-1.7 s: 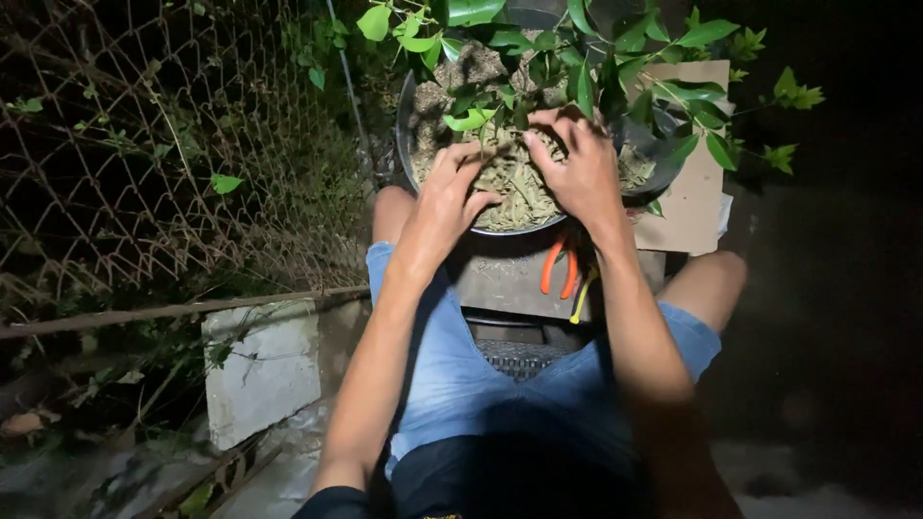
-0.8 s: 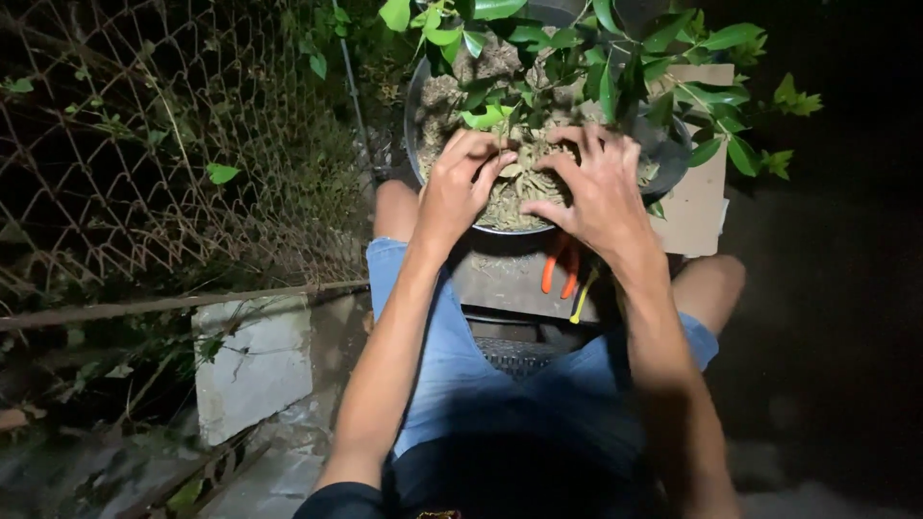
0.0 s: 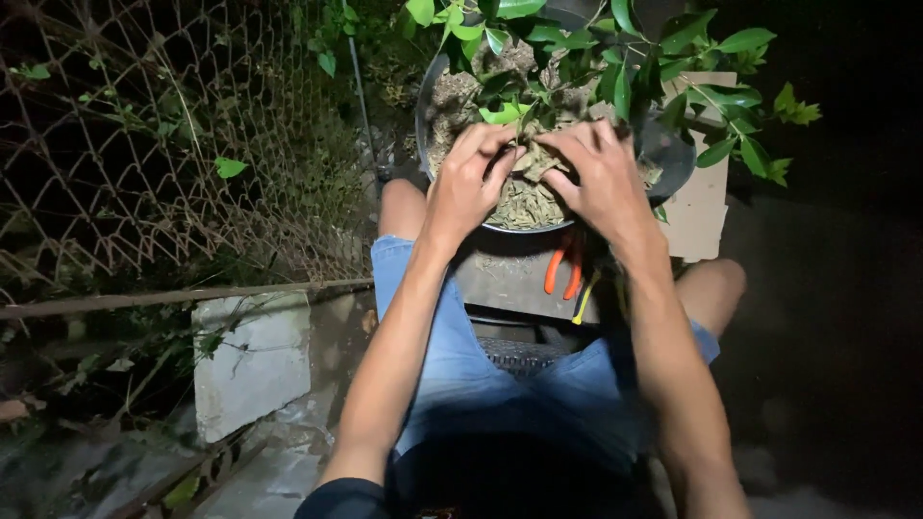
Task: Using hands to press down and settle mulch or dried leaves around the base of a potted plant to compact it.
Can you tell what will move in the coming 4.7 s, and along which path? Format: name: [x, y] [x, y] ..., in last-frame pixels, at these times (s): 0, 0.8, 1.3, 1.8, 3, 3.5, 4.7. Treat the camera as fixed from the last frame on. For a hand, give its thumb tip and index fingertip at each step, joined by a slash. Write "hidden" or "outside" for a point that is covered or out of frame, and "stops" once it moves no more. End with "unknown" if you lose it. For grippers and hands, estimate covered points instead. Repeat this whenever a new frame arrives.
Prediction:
left hand: [522, 150]/[520, 134] [508, 150]/[517, 135] [510, 152]/[517, 137] [508, 150]/[514, 129] [511, 153]/[516, 145] [533, 169]/[516, 159] [513, 159]/[517, 150]
right hand: [546, 175]/[542, 138] [538, 155]/[542, 140] [539, 156]/[545, 145] [534, 168]/[544, 152] [543, 198]/[547, 147] [556, 164]/[558, 137] [550, 174]/[561, 148]

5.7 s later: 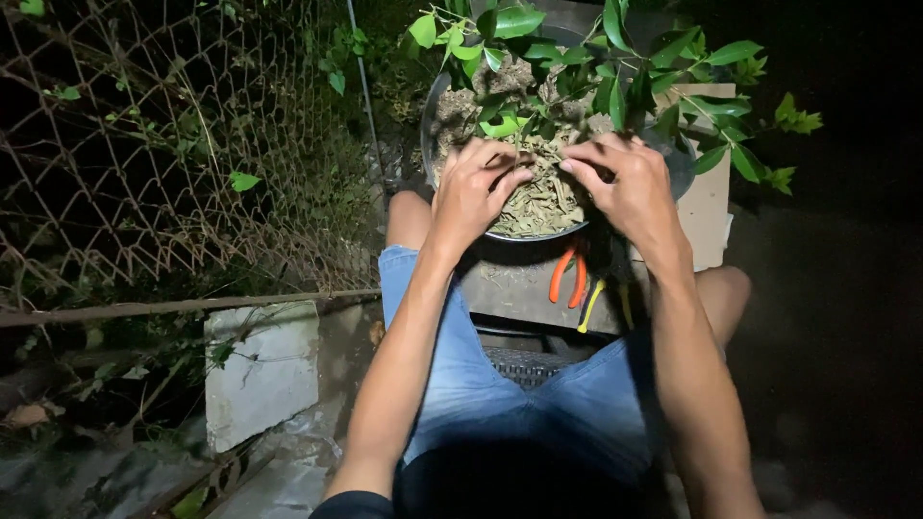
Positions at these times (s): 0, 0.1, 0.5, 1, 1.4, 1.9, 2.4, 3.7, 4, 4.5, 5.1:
dried leaf mulch: [542, 193] [544, 193] [551, 190] [556, 189] [563, 186] [531, 196] stops
left hand: [532, 176]/[521, 170] [535, 183]/[522, 169] [542, 196]/[524, 169] [542, 198]/[527, 166] [541, 198]/[537, 156] [528, 170]/[522, 144] [501, 159]/[504, 129] [533, 214]/[510, 155] [522, 182]/[517, 167] [504, 166]/[515, 150] [518, 161]/[519, 165]
right hand: [566, 169]/[559, 154] [569, 170]/[567, 155] [578, 178]/[589, 171] [601, 171]/[603, 159] [694, 173]/[706, 174] [544, 193]/[547, 155] [514, 198]/[531, 152] [529, 181]/[539, 154] [546, 164]/[542, 153] [538, 167]/[538, 156] [530, 197]/[536, 166]

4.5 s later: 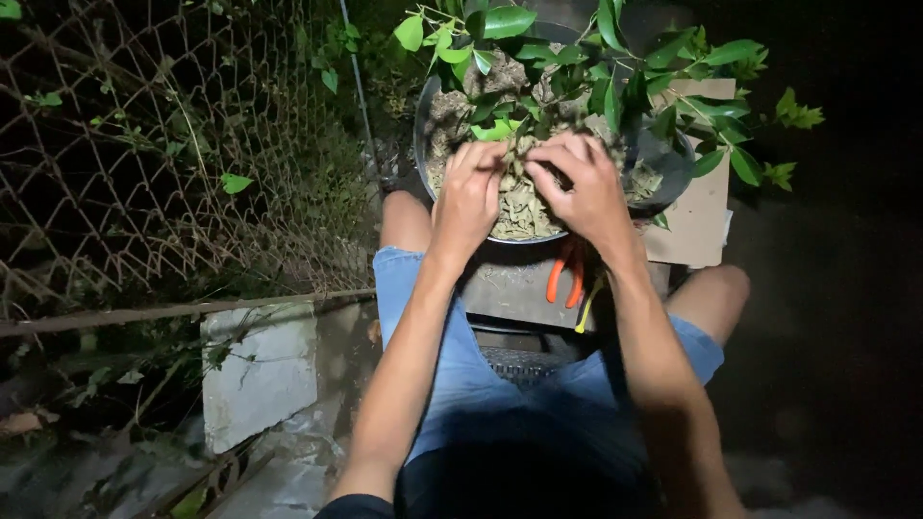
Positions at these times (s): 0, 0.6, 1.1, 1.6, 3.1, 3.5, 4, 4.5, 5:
dried leaf mulch: [518, 196] [519, 197] [532, 194] [535, 193] [554, 186] [555, 185] [523, 193] [518, 193] [512, 191]
left hand: [498, 168]/[509, 152] [512, 163]/[514, 167] [533, 180]/[515, 162] [514, 166]/[510, 161] [536, 183]/[510, 174] [528, 174]/[510, 171] [502, 165]/[504, 139] [505, 164]/[500, 133] [505, 204]/[497, 154]
right hand: [533, 168]/[533, 158] [525, 198]/[531, 167] [546, 203]/[550, 145] [544, 173]/[553, 146] [641, 154]/[650, 149] [665, 169]/[684, 145] [530, 187]/[530, 150] [529, 185]/[535, 150] [522, 190]/[537, 140]

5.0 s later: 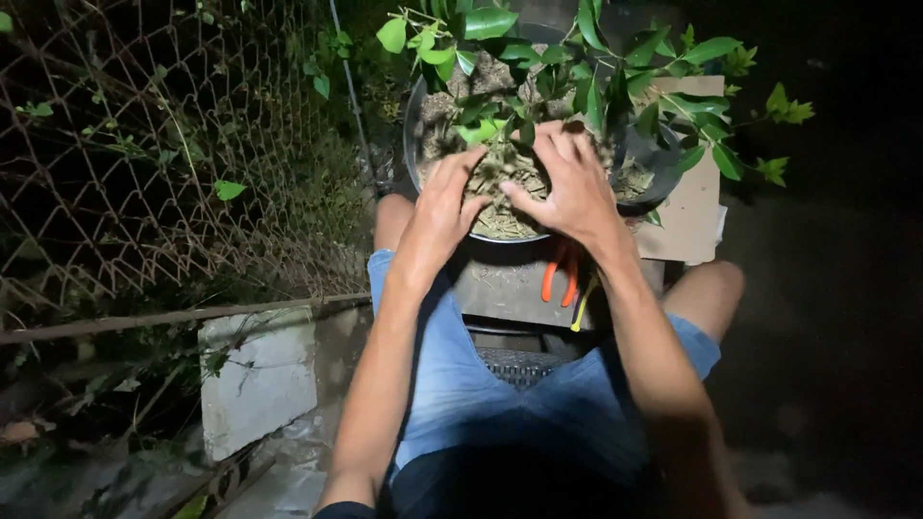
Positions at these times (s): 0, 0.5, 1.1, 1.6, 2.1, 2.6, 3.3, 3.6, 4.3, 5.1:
dried leaf mulch: [503, 192] [510, 196] [509, 197] [505, 199] [508, 197] [508, 197] [535, 195] [530, 189] [531, 196] [527, 190]
left hand: [496, 204]/[487, 155] [507, 170]/[500, 142] [494, 166]/[503, 156] [491, 156]/[494, 148] [496, 164]/[490, 148] [500, 162]/[492, 153] [528, 225]/[515, 160] [533, 202]/[539, 158] [510, 221]/[509, 169] [510, 217]/[499, 149]
right hand: [514, 190]/[527, 141] [539, 160]/[538, 146] [529, 162]/[532, 148] [516, 181]/[523, 164] [520, 178]/[534, 160] [513, 174]/[529, 150] [542, 201]/[544, 144] [595, 193]/[541, 172] [560, 200]/[548, 158] [560, 183]/[558, 156]

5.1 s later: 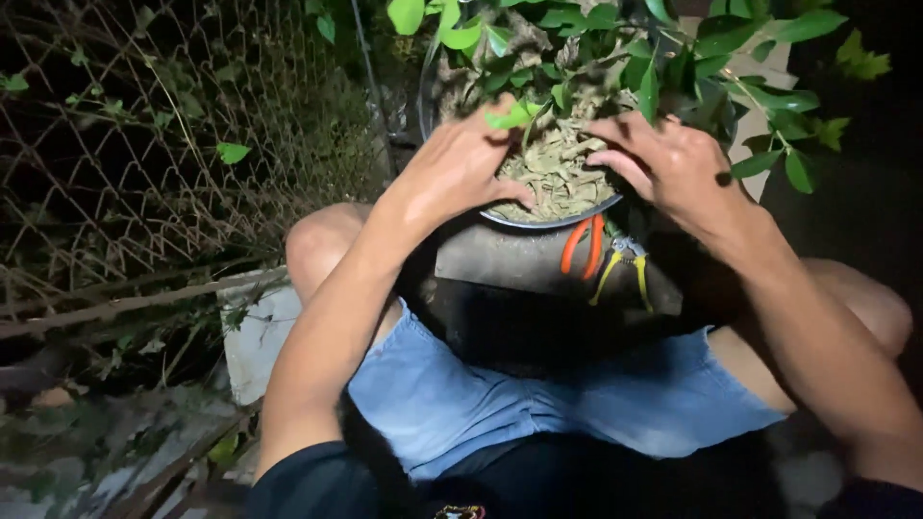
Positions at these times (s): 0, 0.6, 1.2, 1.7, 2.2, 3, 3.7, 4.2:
dried leaf mulch: [555, 170] [550, 177] [572, 174] [578, 166] [574, 167] [518, 171] [545, 163] [548, 168]
left hand: [535, 203]/[527, 123] [520, 169]/[531, 115] [546, 175]/[536, 110] [542, 177]/[530, 107] [530, 179]/[531, 118] [480, 189]/[480, 132] [512, 193]/[514, 110] [518, 203]/[537, 112]
right hand: [593, 162]/[593, 131] [581, 145]/[586, 126] [654, 136]/[640, 114] [814, 126]/[749, 81] [725, 129]/[718, 114] [545, 203]/[526, 151] [573, 200]/[575, 99] [574, 210]/[573, 103]

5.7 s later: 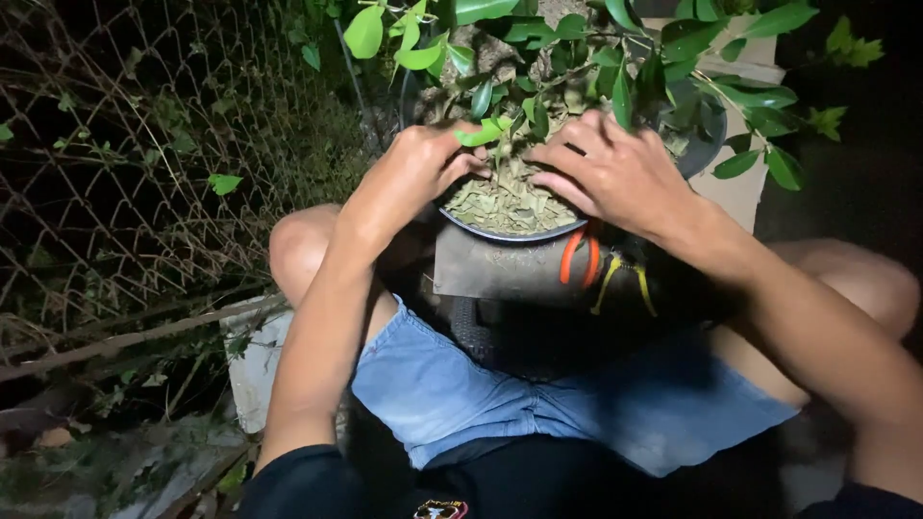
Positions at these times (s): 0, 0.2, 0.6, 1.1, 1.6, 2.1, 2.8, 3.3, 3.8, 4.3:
dried leaf mulch: [511, 192] [503, 193] [520, 186] [505, 189] [498, 184] [502, 188] [511, 187] [522, 185] [524, 187] [535, 181]
left hand: [479, 166]/[486, 152] [483, 169]/[489, 160] [492, 207]/[493, 149] [483, 170]/[492, 138] [474, 218]/[481, 133] [471, 178]/[471, 120] [478, 192]/[489, 144] [513, 199]/[499, 144] [504, 190]/[494, 154] [502, 203]/[505, 156]
right hand: [537, 189]/[538, 162] [524, 201]/[525, 177] [555, 176]/[554, 138] [522, 211]/[510, 172] [532, 186]/[517, 166] [529, 189]/[531, 174] [545, 192]/[529, 153] [539, 194]/[541, 146] [554, 203]/[542, 170] [553, 150]/[557, 105]

